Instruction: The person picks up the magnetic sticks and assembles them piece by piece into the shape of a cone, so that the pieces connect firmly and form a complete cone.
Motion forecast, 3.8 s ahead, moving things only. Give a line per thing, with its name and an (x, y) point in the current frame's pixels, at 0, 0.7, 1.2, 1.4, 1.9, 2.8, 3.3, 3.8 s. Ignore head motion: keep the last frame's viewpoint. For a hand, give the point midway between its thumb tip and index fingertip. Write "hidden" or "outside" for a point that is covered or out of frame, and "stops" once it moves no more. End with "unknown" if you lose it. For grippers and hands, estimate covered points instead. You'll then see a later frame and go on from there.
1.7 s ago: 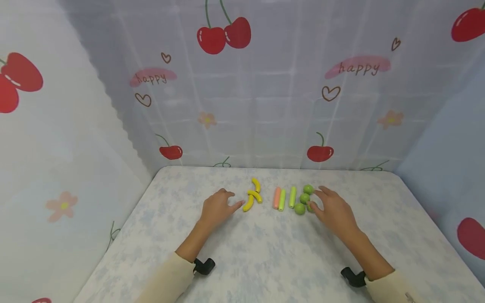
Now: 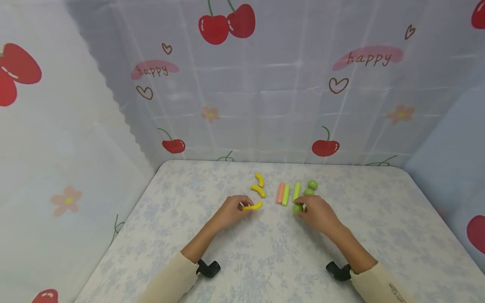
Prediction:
yellow curved magnetic stick: (253, 207) (259, 217) (261, 222) (261, 222) (261, 221) (266, 232) stops
green magnetic ball: (297, 209) (281, 215) (276, 220) (277, 219) (277, 215) (274, 217) (271, 215) (268, 216)
left hand: (256, 210) (262, 220) (263, 225) (263, 225) (265, 224) (273, 229) (273, 227) (271, 226)
right hand: (297, 210) (282, 214) (277, 219) (278, 218) (279, 216) (275, 216) (274, 213) (271, 211)

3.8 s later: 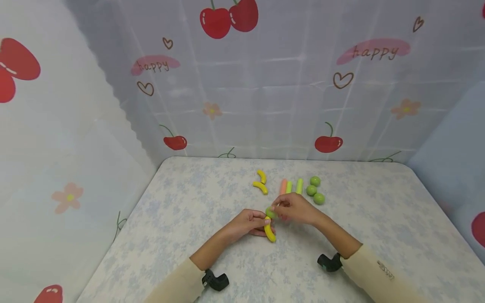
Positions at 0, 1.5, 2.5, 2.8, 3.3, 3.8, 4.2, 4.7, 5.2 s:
yellow curved magnetic stick: (263, 176) (262, 176) (269, 172) (272, 179) (278, 194) (283, 201) (282, 203) (276, 209) (273, 209)
green magnetic ball: (271, 213) (269, 210) (270, 210) (270, 211) (269, 210) (268, 209) (268, 209) (266, 219) (263, 223)
right hand: (273, 208) (265, 176) (271, 172) (274, 180) (280, 196) (284, 203) (283, 206) (278, 210) (277, 209)

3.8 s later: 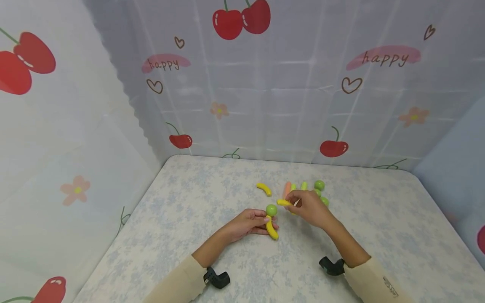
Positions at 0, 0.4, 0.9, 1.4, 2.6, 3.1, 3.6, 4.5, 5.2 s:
yellow curved magnetic stick: (271, 229) (271, 229) (273, 239) (273, 242) (273, 236) (273, 234) (273, 234) (274, 237) (271, 243)
yellow curved magnetic stick: (287, 204) (286, 206) (279, 211) (277, 211) (274, 205) (274, 204) (273, 204) (275, 206) (273, 212)
green magnetic ball: (271, 210) (271, 211) (269, 221) (266, 225) (264, 220) (264, 219) (263, 219) (265, 221) (261, 227)
green magnetic ball: (324, 202) (324, 202) (324, 202) (324, 202) (323, 203) (320, 202) (306, 203) (291, 210) (287, 216)
right hand: (287, 206) (287, 208) (281, 213) (281, 211) (324, 202) (321, 203) (309, 204) (293, 210) (289, 215)

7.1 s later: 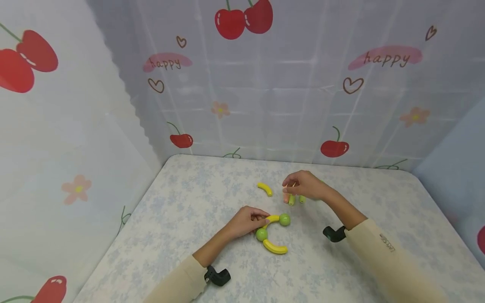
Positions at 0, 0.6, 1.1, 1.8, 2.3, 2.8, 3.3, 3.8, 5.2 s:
yellow curved magnetic stick: (274, 248) (274, 249) (274, 248) (274, 248) (274, 248) (275, 248) (276, 247) (281, 248) (296, 245)
yellow curved magnetic stick: (271, 219) (270, 219) (269, 219) (269, 219) (269, 219) (269, 218) (268, 218) (267, 222) (268, 238)
yellow curved magnetic stick: (266, 188) (266, 188) (265, 187) (271, 186) (292, 202) (299, 217) (297, 225) (296, 222) (283, 215)
green magnetic ball: (261, 235) (261, 235) (261, 235) (261, 236) (261, 236) (262, 235) (262, 235) (265, 240) (281, 251)
green magnetic ball: (284, 220) (283, 220) (283, 220) (282, 220) (283, 219) (282, 218) (282, 217) (280, 217) (271, 221)
right hand: (285, 190) (272, 184) (267, 189) (273, 188) (291, 203) (298, 218) (297, 226) (295, 223) (288, 214)

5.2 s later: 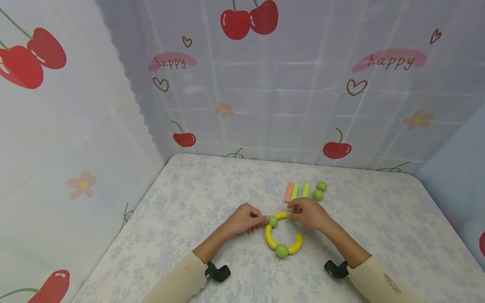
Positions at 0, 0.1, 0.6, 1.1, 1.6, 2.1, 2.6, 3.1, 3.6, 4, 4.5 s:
yellow curved magnetic stick: (297, 246) (297, 246) (297, 246) (297, 246) (295, 245) (295, 241) (295, 235) stops
yellow curved magnetic stick: (269, 237) (269, 238) (269, 238) (269, 238) (267, 239) (270, 248) (276, 253) stops
yellow curved magnetic stick: (285, 215) (285, 216) (286, 215) (286, 216) (282, 215) (272, 217) (269, 222) stops
green magnetic ball: (282, 251) (282, 251) (282, 251) (281, 251) (281, 251) (288, 253) (294, 252) stops
green magnetic ball: (273, 221) (273, 221) (273, 221) (273, 221) (269, 222) (264, 230) (264, 237) stops
left hand: (267, 224) (268, 222) (269, 212) (283, 211) (281, 214) (273, 219) (271, 225) stops
right hand: (290, 215) (294, 216) (305, 235) (303, 246) (301, 242) (298, 237) (295, 232) (294, 227) (315, 190) (319, 194) (318, 199)

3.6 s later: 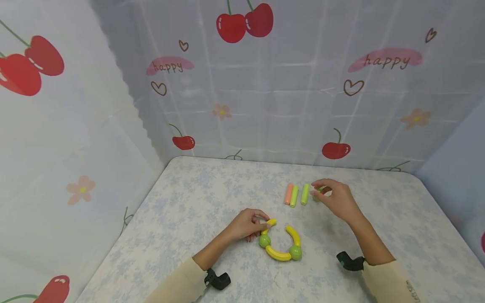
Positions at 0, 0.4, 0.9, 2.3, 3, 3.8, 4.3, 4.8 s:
green magnetic ball: (318, 196) (317, 196) (317, 197) (300, 205) (283, 221) stops
right hand: (314, 191) (319, 195) (317, 200) (300, 206) (283, 221) (288, 224) (286, 223) (296, 209)

